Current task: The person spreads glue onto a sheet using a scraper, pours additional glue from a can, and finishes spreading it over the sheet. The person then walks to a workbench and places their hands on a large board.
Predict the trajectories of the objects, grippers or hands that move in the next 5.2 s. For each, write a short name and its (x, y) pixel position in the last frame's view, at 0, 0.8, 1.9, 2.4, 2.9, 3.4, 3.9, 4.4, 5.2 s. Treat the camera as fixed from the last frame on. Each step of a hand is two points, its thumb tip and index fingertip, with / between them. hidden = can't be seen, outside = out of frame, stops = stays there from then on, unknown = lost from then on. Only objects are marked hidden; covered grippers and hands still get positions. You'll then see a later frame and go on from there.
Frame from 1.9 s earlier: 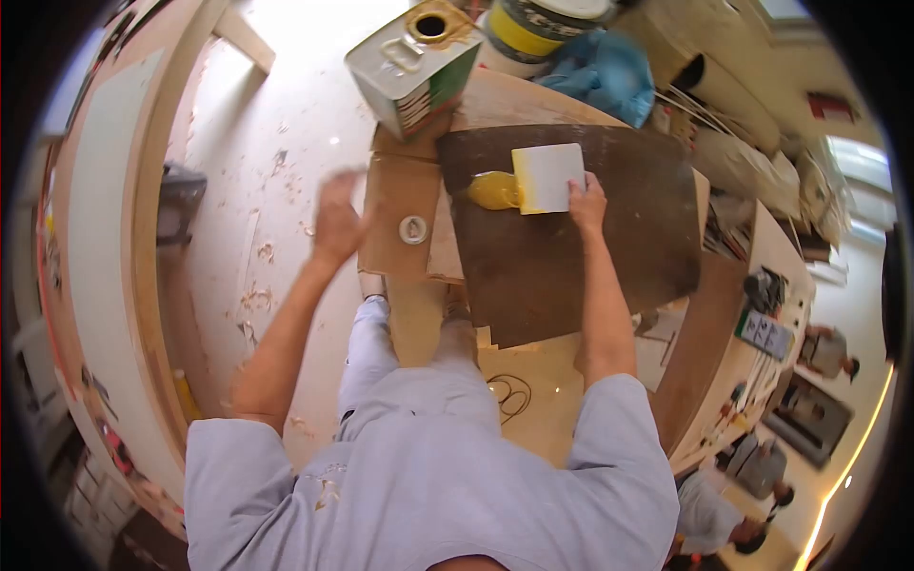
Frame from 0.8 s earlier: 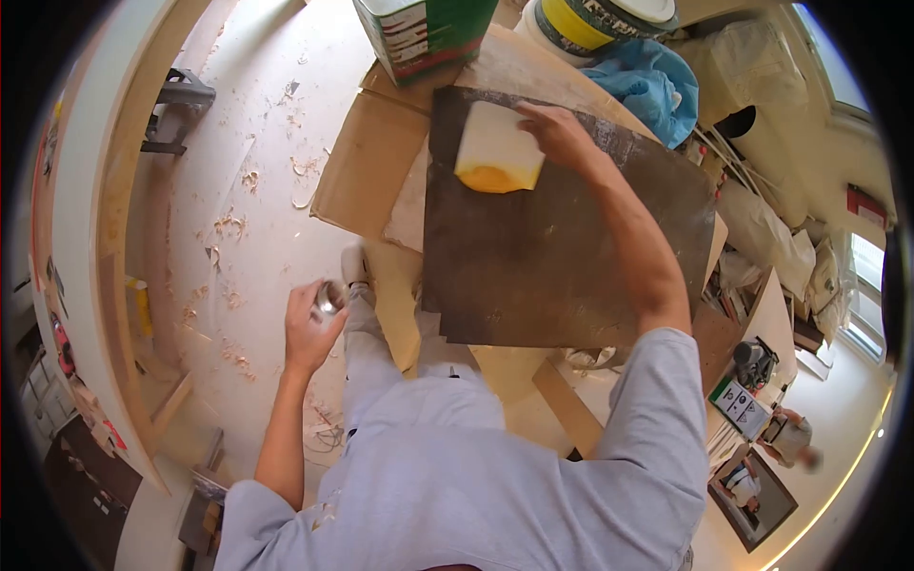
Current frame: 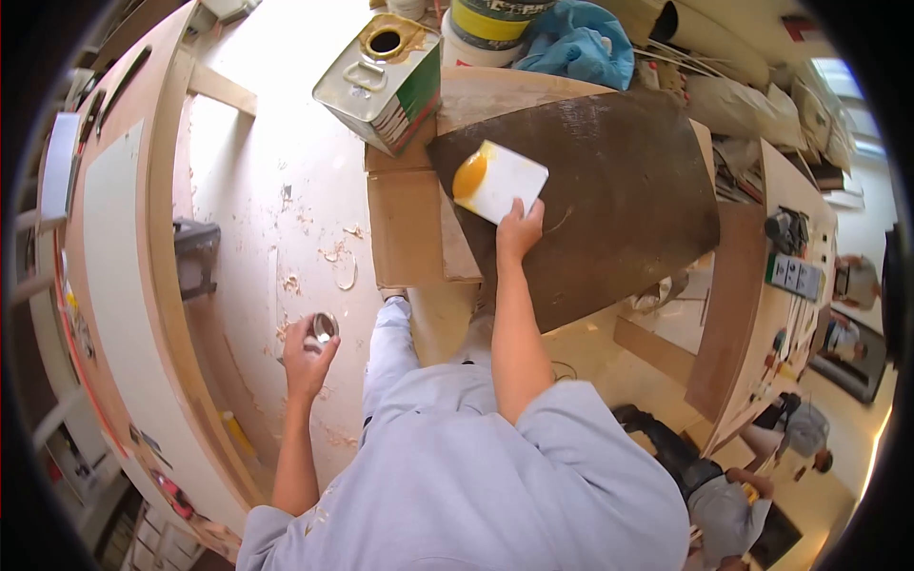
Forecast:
white square glue scraper: (501, 183) hidden (540, 185) (541, 186) (539, 187) (507, 180) (605, 126) outside outside
small round metal cap: (320, 330) (375, 161) (436, 169) (454, 170) (459, 172) (496, 170) (616, 60) outside outside
left hand: (334, 340)/(314, 315) (378, 188)/(376, 113) (437, 184)/(436, 151) (450, 191)/(455, 153) (451, 190)/(461, 154) (485, 185)/(494, 159) (562, 92)/(599, 23) outside (364, 7)/outside

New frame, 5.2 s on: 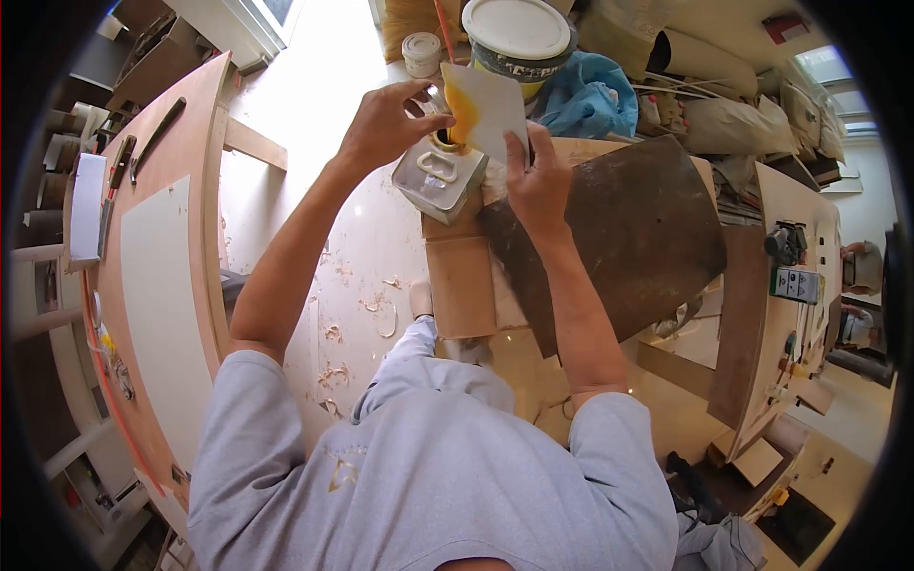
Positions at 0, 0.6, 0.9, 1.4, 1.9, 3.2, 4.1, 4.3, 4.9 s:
white square glue scraper: (486, 111) (482, 105) (485, 99) (514, 82) (505, 104) (494, 124) (532, 78) (538, 95) (553, 119)
small round metal cap: (433, 103) (438, 98) (444, 110) (438, 118) (446, 84) (427, 87) (433, 117) (442, 106) (445, 96)
left hand: (453, 121)/(433, 87) (462, 110)/(431, 101) (459, 122)/(435, 115) (445, 138)/(430, 108) (451, 108)/(433, 68) (441, 102)/(416, 79) (442, 137)/(432, 104) (451, 125)/(439, 95) (456, 116)/(441, 90)
right hand: (511, 138)/(520, 128) (503, 140)/(511, 129) (508, 134)/(517, 125) (537, 119)/(548, 112) (525, 139)/(534, 134) (523, 148)/(528, 138) (560, 119)/(570, 110) (561, 126)/(568, 119) (574, 145)/(577, 143)

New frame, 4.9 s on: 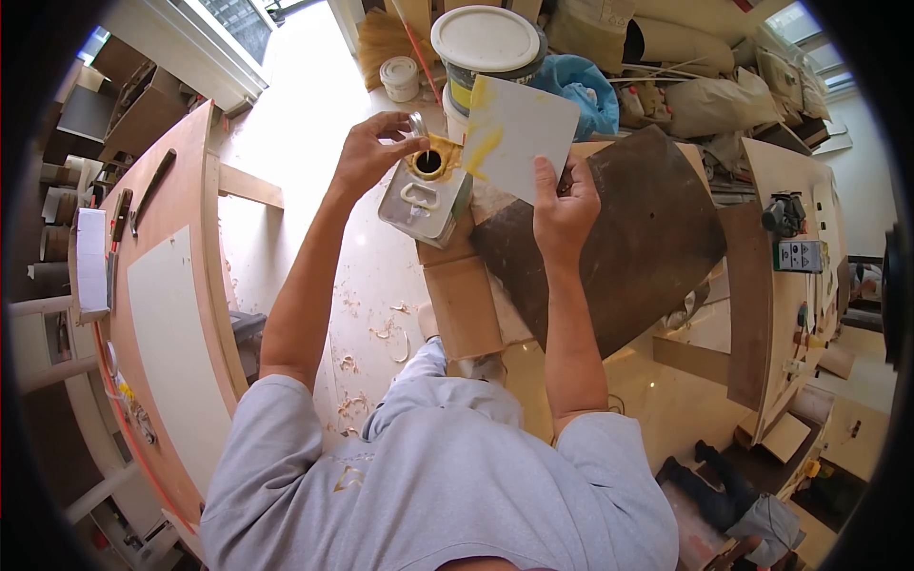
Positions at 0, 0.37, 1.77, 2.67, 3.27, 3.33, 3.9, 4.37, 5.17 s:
white square glue scraper: (520, 137) (544, 152) (636, 279) (680, 264) (706, 255) (698, 263) (628, 242) (558, 245) (523, 273)
small round metal cap: (416, 128) (392, 89) (725, 222) (824, 267) hidden hidden hidden hidden hidden
dark brown sheet: (608, 240) (608, 240) (608, 240) (608, 240) (608, 240) (608, 240) (608, 240) (608, 240) (588, 252)
left hand: (428, 147)/(411, 122) (407, 100)/(383, 80) (724, 218)/(721, 212) (828, 270)/(828, 257) (830, 279)/(829, 261) (834, 284)/(832, 268) (555, 422)/(548, 417) (521, 375)/(534, 359) (557, 383)/(561, 376)
right hand: (544, 159)/(548, 156) (571, 177)/(572, 176) (649, 285)/(647, 283) (723, 274)/(718, 268) (709, 288)/(707, 277) (704, 284)/(703, 273) (647, 230)/(642, 226) (571, 231)/(568, 218) (527, 251)/(518, 232)

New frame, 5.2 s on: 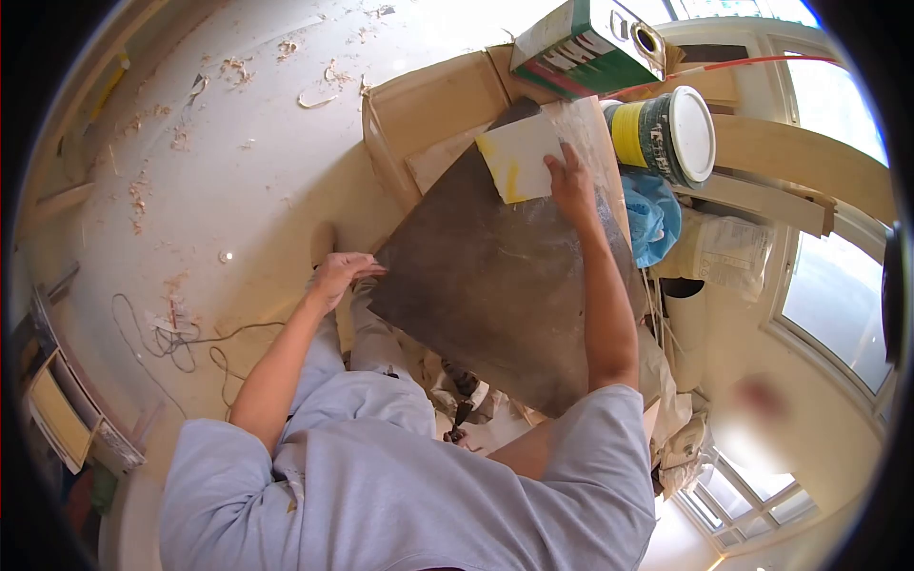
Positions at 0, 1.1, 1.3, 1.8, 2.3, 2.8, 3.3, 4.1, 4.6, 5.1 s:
white square glue scraper: (521, 158) (465, 247) (606, 274) (589, 297) (553, 232) (557, 370) (526, 390) (463, 344) (461, 350) (588, 360)
left hand: (369, 258)/(377, 263) (372, 254)/(377, 260) (373, 248)/(379, 253) (379, 238)/(383, 244) (379, 240)/(383, 245) (378, 237)/(382, 243) (380, 239)/(382, 246) (377, 230)/(378, 237) (377, 235)/(377, 240) (377, 232)/(383, 244)
right hand: (560, 154)/(572, 144) (501, 247)/(489, 241) (622, 286)/(618, 284) (603, 312)/(601, 310) (575, 249)/(575, 235) (564, 381)/(564, 379) (531, 407)/(530, 403) (462, 373)/(462, 368) (472, 375)/(471, 368) (592, 377)/(589, 376)

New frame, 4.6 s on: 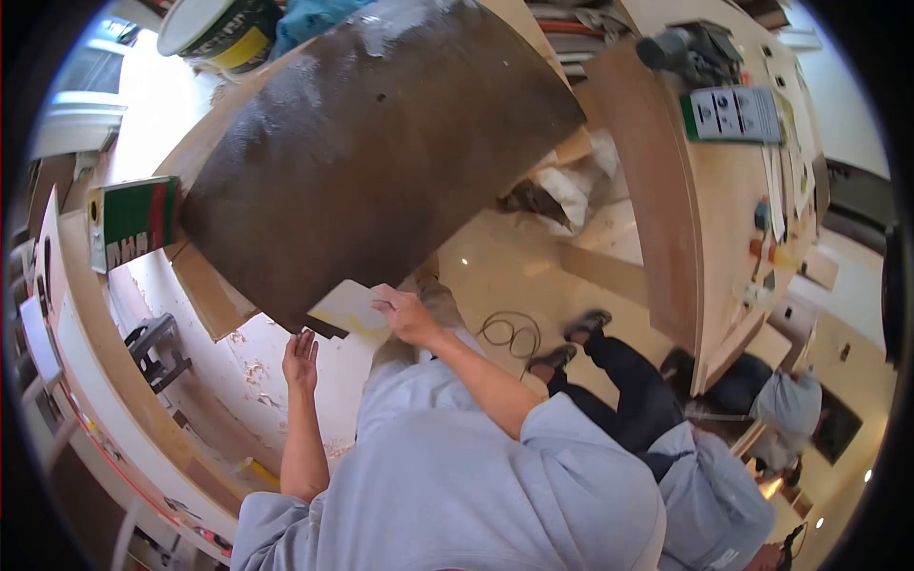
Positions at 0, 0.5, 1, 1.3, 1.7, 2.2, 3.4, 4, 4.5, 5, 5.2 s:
white square glue scraper: (351, 310) (448, 85) (445, 37) (265, 154) (395, 20) outside (323, 25) outside outside outside outside
dark brown sheet: (371, 157) (281, 169) (263, 165) (292, 136) (300, 123) (268, 123) (249, 137) (271, 107) (288, 85) (301, 78) (307, 78)
left hand: (293, 337)/(301, 332) (289, 340)/(301, 331) (288, 342)/(301, 334) (284, 345)/(299, 335) (281, 346)/(301, 334) (277, 346)/(299, 334) (272, 346)/(297, 333) stops
right hand: (396, 289)/(392, 286) (475, 81)/(479, 81) (464, 29)/(467, 28) (293, 135)/(294, 134) (414, 13)/(417, 15) outside (341, 4)/(344, 8) outside outside outside outside

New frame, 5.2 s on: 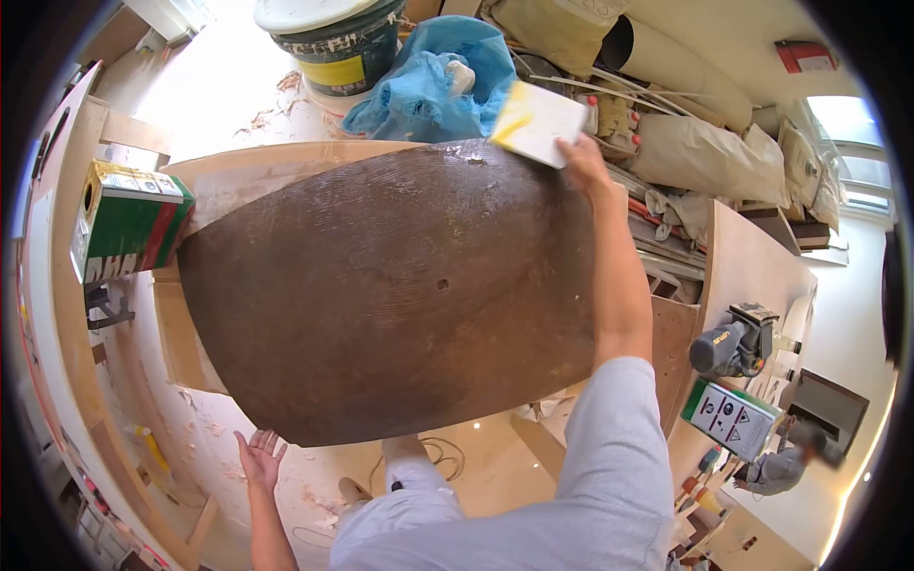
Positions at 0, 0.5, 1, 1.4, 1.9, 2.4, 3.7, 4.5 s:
white square glue scraper: (538, 124) (428, 177) (421, 233) (541, 328) (617, 348) (580, 410) (464, 434) (766, 483)
dark brown sheet: (393, 295) (387, 296) (386, 311) (408, 309) (412, 310) (385, 327) stops
left hand: (234, 432)/(263, 429) (233, 437)/(263, 431) (235, 438)/(264, 430) (230, 442)/(264, 433) (233, 440)/(265, 430) (194, 435)/(224, 427) (148, 380)/(147, 365) (177, 405)/(176, 391)
right hand: (553, 140)/(551, 134) (463, 177)/(468, 159) (463, 247)/(458, 235) (565, 353)/(559, 344) (626, 367)/(621, 354) (586, 431)/(583, 418) (490, 460)/(500, 448) (747, 508)/(749, 501)

